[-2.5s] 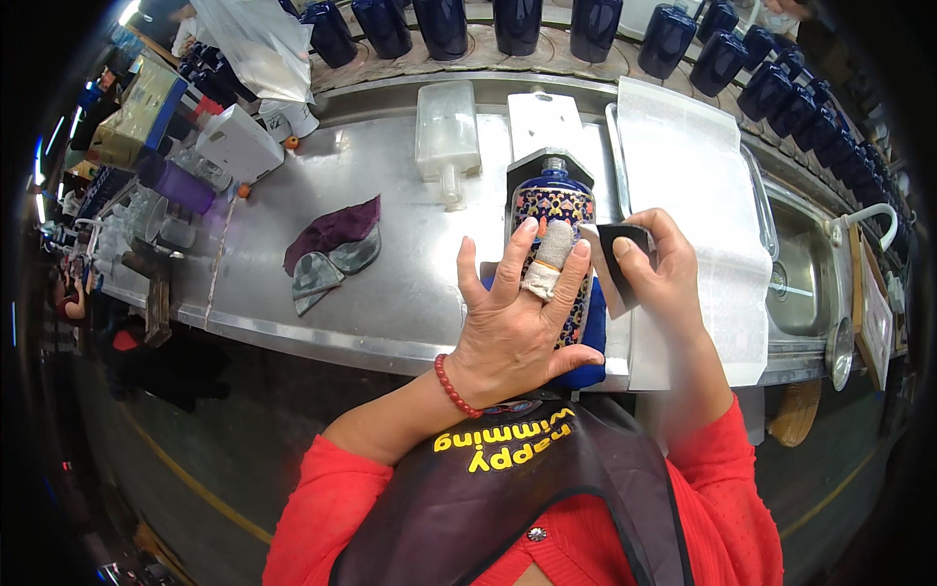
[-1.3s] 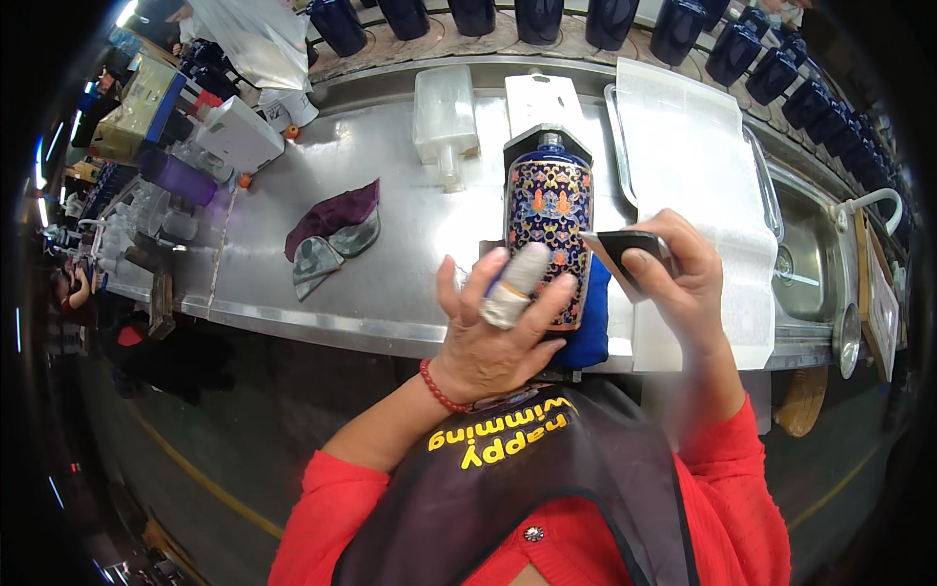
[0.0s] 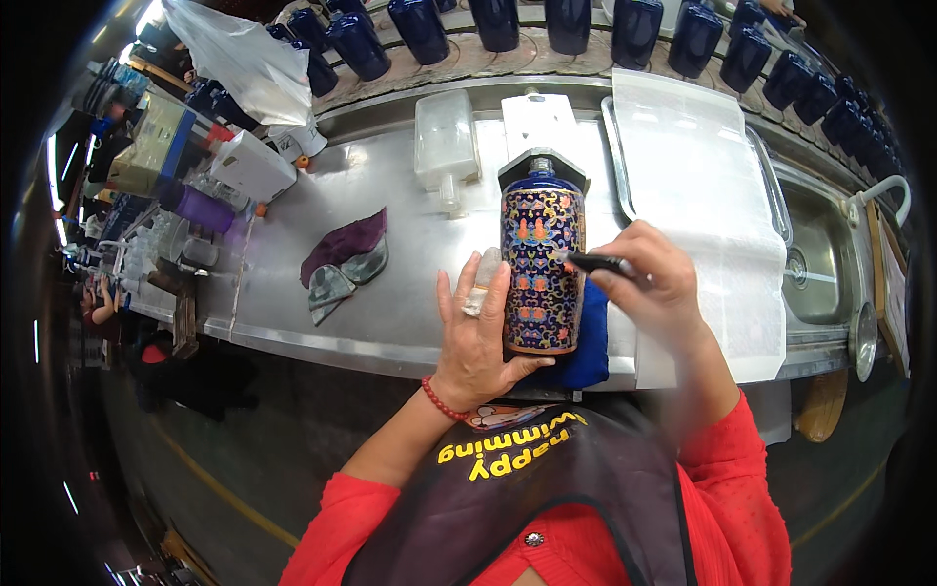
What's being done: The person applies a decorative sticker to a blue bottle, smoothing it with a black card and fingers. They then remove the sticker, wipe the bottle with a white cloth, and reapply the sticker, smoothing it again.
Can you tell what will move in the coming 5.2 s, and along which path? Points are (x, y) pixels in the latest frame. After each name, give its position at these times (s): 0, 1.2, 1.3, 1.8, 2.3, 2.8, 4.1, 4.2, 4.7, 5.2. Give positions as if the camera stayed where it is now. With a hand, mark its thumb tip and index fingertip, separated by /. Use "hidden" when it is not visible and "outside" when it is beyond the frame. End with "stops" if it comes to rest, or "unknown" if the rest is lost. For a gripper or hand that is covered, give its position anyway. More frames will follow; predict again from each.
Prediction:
blue bottle with ornate pattern: (542, 264) (532, 280) (517, 293) (432, 367) (270, 484) (342, 503) hidden hidden hidden hidden
glossy blue bottle: hidden hidden hidden (634, 30) hidden hidden (567, 334) (545, 338) (548, 280) (539, 274)
left hand: (555, 364)/(504, 263) (533, 164)/(534, 190) (501, 185)/(502, 199) (331, 411)/(309, 379) (251, 500)/(248, 504) (337, 505)/(333, 511) (507, 399)/(491, 369) (541, 392)/(530, 357) (558, 370)/(515, 265) (547, 364)/(500, 268)
right hand: (591, 287)/(593, 265) (571, 356)/(589, 297) (585, 357)/(580, 306) outside (564, 17)/outside (590, 156)/(604, 129) (673, 156)/(630, 154) (612, 175)/(578, 189) (597, 180)/(561, 202) (572, 211)/(557, 192)

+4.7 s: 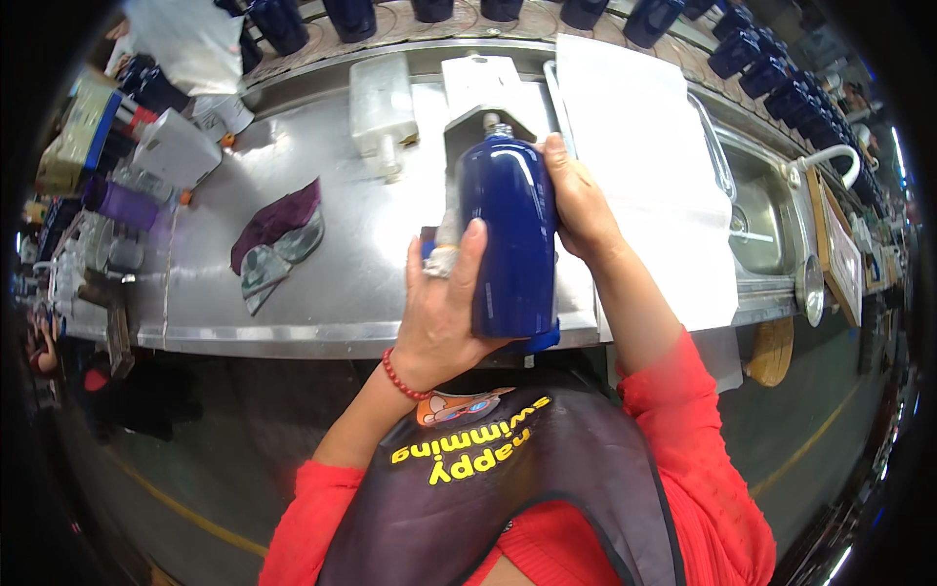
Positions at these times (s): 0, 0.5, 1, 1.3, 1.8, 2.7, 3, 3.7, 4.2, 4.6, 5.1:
glossy blue bottle: (509, 234) (499, 232) (482, 217) stops
white translucent cover sheet: (651, 179) (651, 179) (661, 213) (663, 226) (661, 224) (662, 224) (662, 223) (682, 216) (663, 224) (661, 225) (657, 228)
left hand: (523, 330)/(474, 221) (510, 326)/(456, 226) (518, 343)/(509, 273) (582, 351)/(595, 321) (601, 340)/(590, 312) (613, 335)/(611, 306) (613, 333)/(610, 305) (635, 290)/(638, 283) (608, 334)/(605, 311) (603, 337)/(608, 308) (593, 337)/(606, 308)
right hand: (553, 134)/(511, 159) (528, 165)/(508, 148) (628, 333)/(630, 304) (642, 338)/(654, 317) (645, 333)/(658, 315) (649, 330)/(658, 319) (649, 328)/(657, 319) (690, 302)/(704, 287) (661, 328)/(671, 321) stops

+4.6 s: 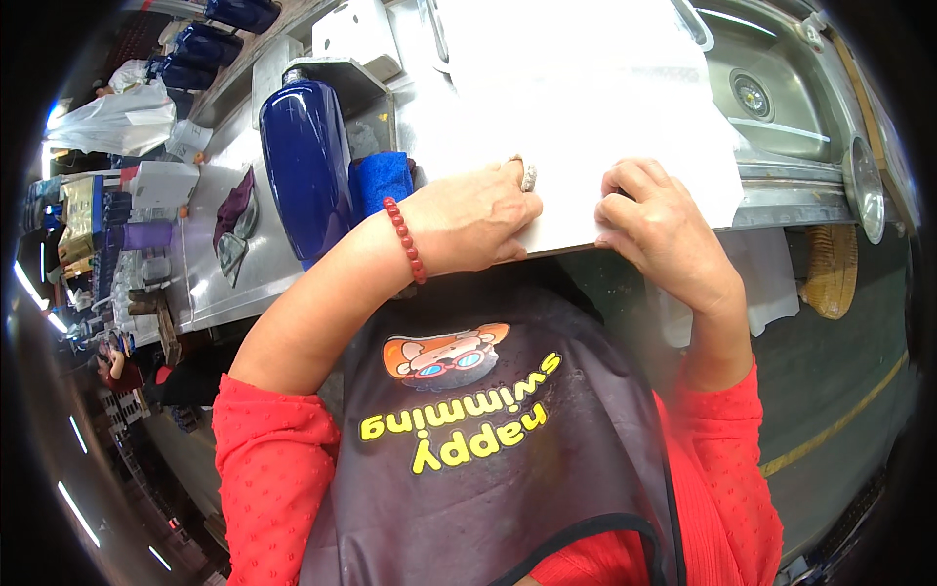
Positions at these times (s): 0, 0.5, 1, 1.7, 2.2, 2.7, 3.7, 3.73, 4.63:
white translucent cover sheet: (583, 95) (582, 102) (581, 77) (569, 81) (568, 73) (569, 73) (567, 98) (567, 98) (568, 77)
left hand: (517, 254)/(516, 216) (508, 254)/(514, 216) (446, 248)/(437, 212) (300, 212)/(297, 204) (300, 187)/(292, 177) (301, 191)/(293, 181) (464, 239)/(468, 209) (478, 237)/(481, 206) (494, 222)/(509, 227)
right hand: (612, 238)/(615, 218) (607, 237)/(617, 222) outside outside outside outside outside (560, 15)/outside (546, 249)/(546, 224)

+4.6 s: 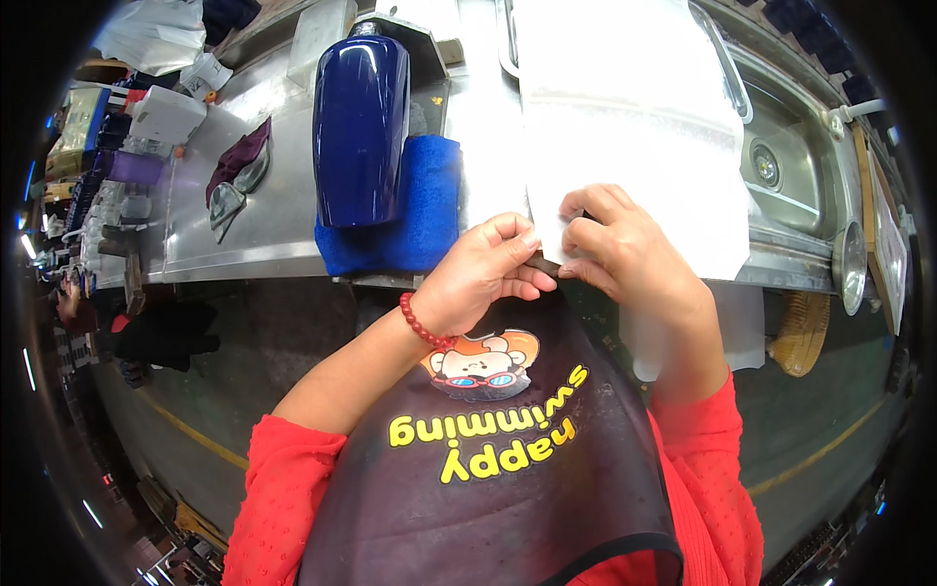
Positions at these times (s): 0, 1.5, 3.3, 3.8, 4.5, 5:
black smoothing card: hidden hidden hidden (778, 310) (793, 290) hidden
white translucent cover sheet: (627, 114) (625, 104) outside (858, 302) hidden hidden
left hand: (532, 232)/(542, 241) (533, 242)/(517, 248) outside (809, 260)/(838, 259) (335, 71)/(346, 16) (261, 184)/(264, 158)
right hand: (573, 269)/(582, 245) (664, 168)/(661, 160) (728, 162)/(730, 148) (826, 294)/(834, 250) (799, 266)/(791, 239) (676, 15)/(694, 1)

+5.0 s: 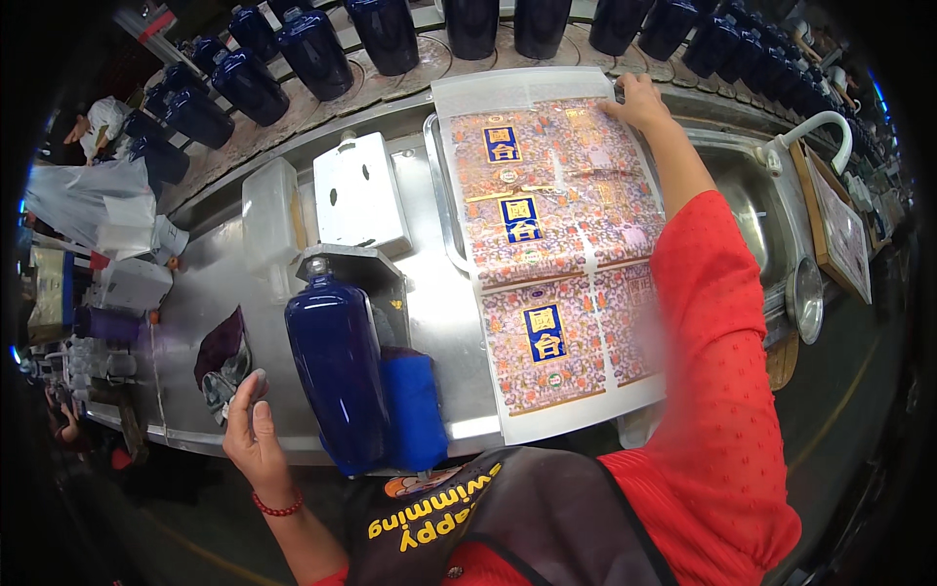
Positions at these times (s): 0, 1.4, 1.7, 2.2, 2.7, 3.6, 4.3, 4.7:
glossy blue bottle: (338, 369) (345, 364) (330, 378) (338, 366) (353, 351) (363, 341) (343, 360) (343, 360)
ornate sticker with blue and gold label: (501, 145) (491, 86) (499, 118) (469, 221) (494, 253) (391, 397) (332, 414) (355, 442)
left hand: (259, 402)/(253, 373) (382, 438)/(322, 378) (362, 447)/(294, 366) (366, 438)/(310, 369) (383, 430)/(328, 371) (384, 426)/(334, 375) (322, 473)/(293, 406) (286, 421)/(277, 401)
right hand: (603, 106)/(618, 82) (517, 48)/(530, 40) (531, 34)/(553, 24) (512, 94)/(554, 86) (534, 121)/(573, 112) (424, 325)/(494, 320) (372, 427)/(370, 449) (344, 420)/(377, 404)

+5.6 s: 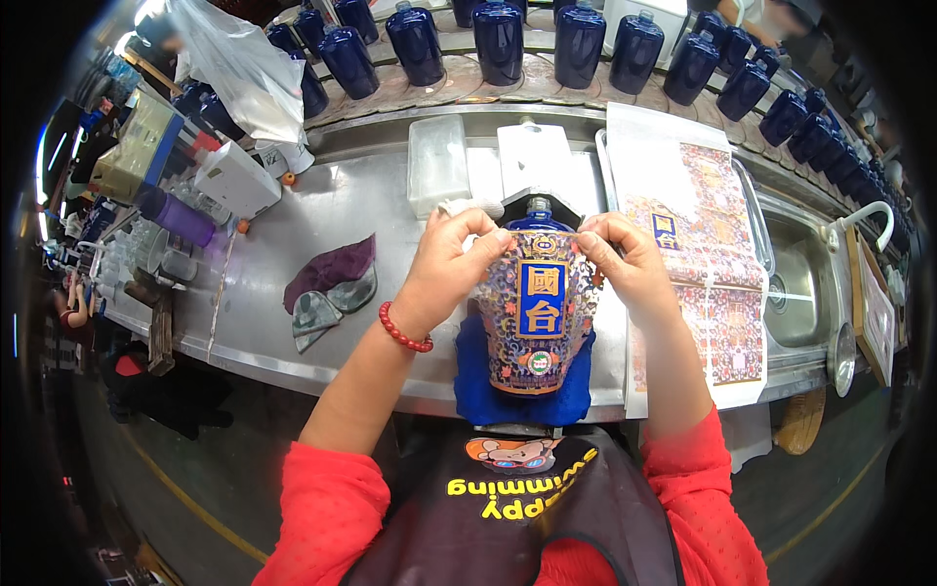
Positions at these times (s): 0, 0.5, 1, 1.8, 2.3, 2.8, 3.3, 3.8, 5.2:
left hand: (503, 237)/(501, 254) (523, 353)/(512, 261) (516, 370)/(505, 256) (516, 357)/(504, 245) (518, 356)/(503, 242) (511, 374)/(506, 246) unknown
right hand: (580, 237)/(579, 251) (558, 343)/(573, 271) (550, 367)/(575, 275) (554, 346)/(579, 253) (552, 339)/(576, 247) (551, 382)/(572, 259) (555, 395)/(573, 257) (554, 390)/(572, 260) (554, 381)/(578, 239)

